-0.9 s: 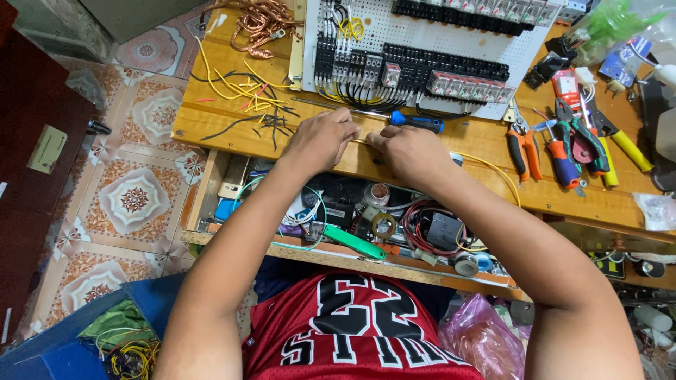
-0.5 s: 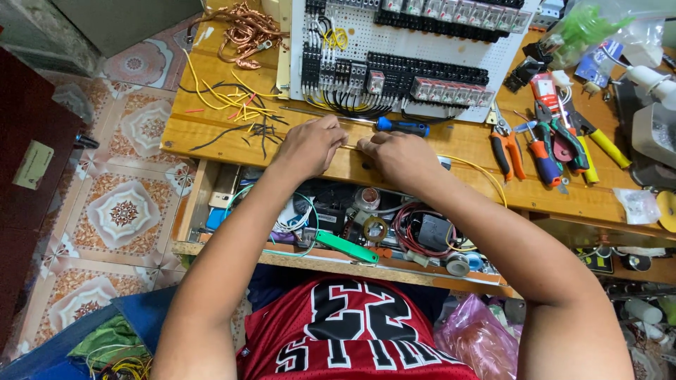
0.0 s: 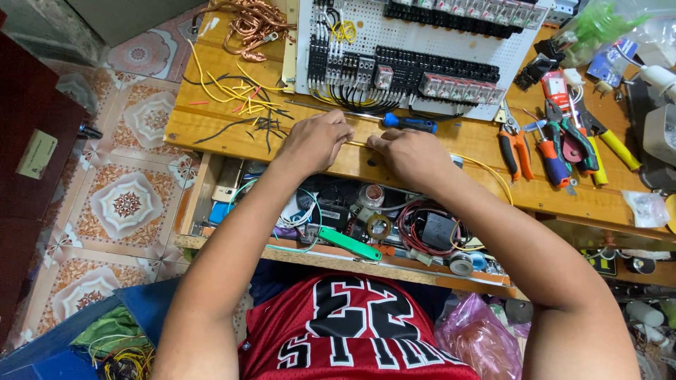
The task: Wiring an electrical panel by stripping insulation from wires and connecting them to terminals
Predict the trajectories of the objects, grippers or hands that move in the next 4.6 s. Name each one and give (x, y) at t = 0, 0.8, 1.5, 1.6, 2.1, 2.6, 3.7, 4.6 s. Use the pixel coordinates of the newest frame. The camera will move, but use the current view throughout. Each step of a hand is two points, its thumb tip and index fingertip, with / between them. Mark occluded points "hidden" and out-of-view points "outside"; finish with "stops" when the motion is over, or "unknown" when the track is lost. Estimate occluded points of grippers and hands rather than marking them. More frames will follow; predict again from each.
long yellow wire: (471, 160) (476, 162) (486, 168) (488, 168) (493, 171) (500, 175) (479, 160) (522, 179)
left hand: (344, 140)/(348, 139) (344, 140)/(348, 141) (343, 140)/(347, 140) (344, 140)/(347, 140) (344, 139)/(348, 139) (344, 138)/(348, 139) (357, 127)/(357, 122) (437, 153)/(434, 154)
right hand: (378, 154)/(372, 149) (389, 153)/(379, 147) (397, 158)/(388, 149) (397, 159)/(390, 150) (406, 157)/(399, 152) (413, 156)/(406, 151) (352, 240)/(344, 224) (440, 142)/(436, 136)

